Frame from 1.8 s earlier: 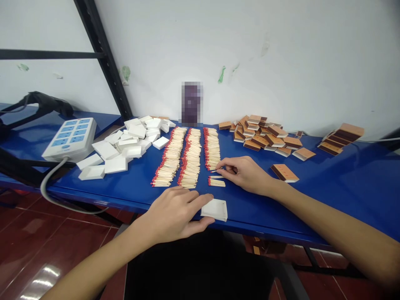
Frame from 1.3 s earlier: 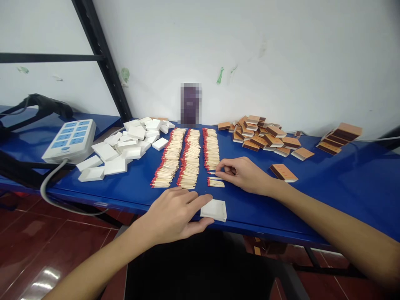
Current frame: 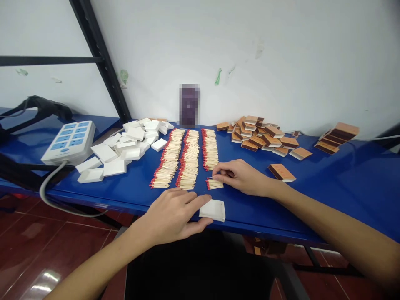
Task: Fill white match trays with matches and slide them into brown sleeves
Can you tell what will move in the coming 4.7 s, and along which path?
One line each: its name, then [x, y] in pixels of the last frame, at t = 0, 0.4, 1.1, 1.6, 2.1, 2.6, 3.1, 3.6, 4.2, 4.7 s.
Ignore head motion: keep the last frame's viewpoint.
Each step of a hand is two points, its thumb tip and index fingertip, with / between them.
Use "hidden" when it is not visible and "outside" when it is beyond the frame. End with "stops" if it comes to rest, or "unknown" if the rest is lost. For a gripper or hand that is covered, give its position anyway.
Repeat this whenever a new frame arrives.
white match tray: [213, 210] [213, 209] [213, 211] [216, 223] [215, 219] stops
left hand: [209, 219]/[209, 200] [209, 218]/[209, 200] [210, 218]/[209, 200] [214, 236]/[215, 209] [214, 234]/[212, 209] stops
right hand: [213, 177]/[216, 181] [214, 179]/[217, 184] [216, 169]/[215, 171] [216, 174]/[218, 177] [217, 174]/[218, 176] [217, 170]/[216, 173] [217, 171]/[217, 173] [216, 169]/[215, 171] [216, 169]/[213, 171] [214, 172]/[217, 176]

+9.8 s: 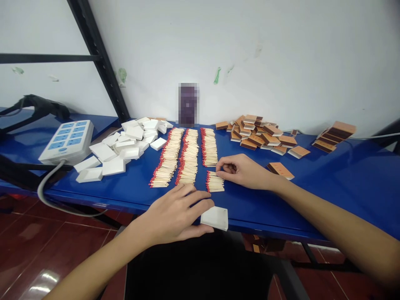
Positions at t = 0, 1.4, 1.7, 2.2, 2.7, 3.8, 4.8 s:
white match tray: [215, 217] [214, 215] [213, 209] [212, 208] [208, 199] stops
bunch of red-tipped matches: [215, 182] [215, 184] [215, 182] [216, 181] [215, 179] [207, 195] [208, 196]
left hand: [214, 229]/[213, 206] [212, 226]/[210, 205] [211, 219]/[207, 201] [210, 218]/[204, 199] [207, 209]/[203, 193] stops
right hand: [217, 173]/[220, 176] [217, 194]/[216, 179] [216, 188]/[217, 181] [215, 184]/[213, 185] [215, 182]/[214, 183] [214, 196]/[208, 193] [215, 194]/[215, 195]

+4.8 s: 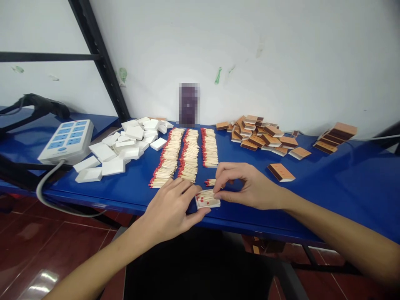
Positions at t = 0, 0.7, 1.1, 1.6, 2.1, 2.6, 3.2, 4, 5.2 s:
small bunch of red-tipped matches: [210, 182] [210, 182] [210, 182] [210, 182] [210, 182] [210, 182] [210, 182] [210, 182] [220, 182]
left hand: [207, 209]/[202, 195] [207, 209]/[202, 196] [206, 208]/[205, 190] [203, 206]/[210, 193] [201, 204]/[210, 190] [202, 204]/[207, 192] [200, 202]/[205, 193] [199, 200]/[203, 197] [206, 210]/[205, 194]
right hand: [215, 196]/[215, 197] [221, 194]/[215, 193] [220, 198]/[218, 199] [215, 203]/[214, 196] [213, 195]/[216, 200] [211, 192]/[215, 197] [212, 188]/[217, 195] [218, 189]/[211, 179] [226, 184]/[226, 186]

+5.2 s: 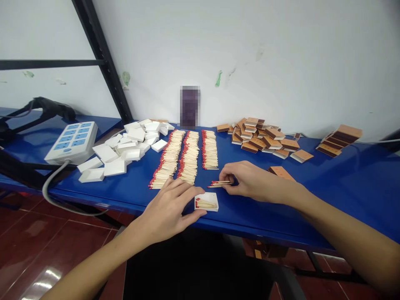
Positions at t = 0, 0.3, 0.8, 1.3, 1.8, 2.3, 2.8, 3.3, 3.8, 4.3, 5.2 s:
small bunch of red-tipped matches: [219, 183] [219, 183] [205, 200] [203, 200] [202, 201] [203, 203] hidden hidden hidden hidden hidden
few red-tipped matches: hidden hidden hidden [211, 181] [211, 181] [217, 183] [215, 181] [212, 189] [215, 184] [207, 202] hidden
left hand: [205, 210]/[204, 195] [204, 210]/[204, 196] [205, 211]/[204, 193] [206, 212]/[204, 197] [205, 212]/[204, 200] [204, 211]/[203, 199] [206, 213]/[198, 206] [207, 216]/[199, 209] [206, 215]/[197, 206] [205, 213]/[197, 205] [206, 214]/[204, 203]
right hand: [225, 186]/[226, 187] [224, 185]/[223, 187] [213, 205]/[213, 205] [213, 200]/[213, 203] [209, 203]/[209, 204] [224, 188]/[223, 185] [220, 180]/[222, 184] [215, 190]/[221, 192] [223, 186]/[227, 187] [218, 206]/[219, 205] [216, 181]/[215, 186]

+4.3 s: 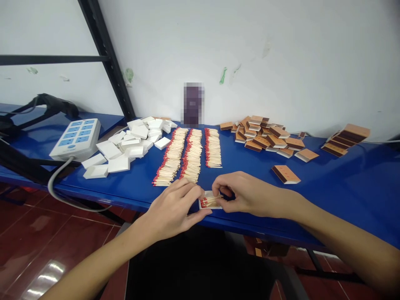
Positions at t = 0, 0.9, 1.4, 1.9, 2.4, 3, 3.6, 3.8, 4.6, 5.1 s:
left hand: [209, 210]/[200, 202] [210, 211]/[208, 200] [211, 216]/[211, 203] [210, 215]/[210, 202] [211, 215]/[211, 202] [211, 214]/[211, 196] [210, 212]/[210, 201] stops
right hand: [222, 203]/[223, 203] [220, 179]/[219, 184] [218, 167]/[217, 170] [219, 173]/[219, 175] [217, 166]/[214, 166] [217, 164]/[217, 167] [218, 165]/[218, 167] [218, 165]/[219, 166] [219, 165]/[221, 167] [218, 169]/[219, 172]

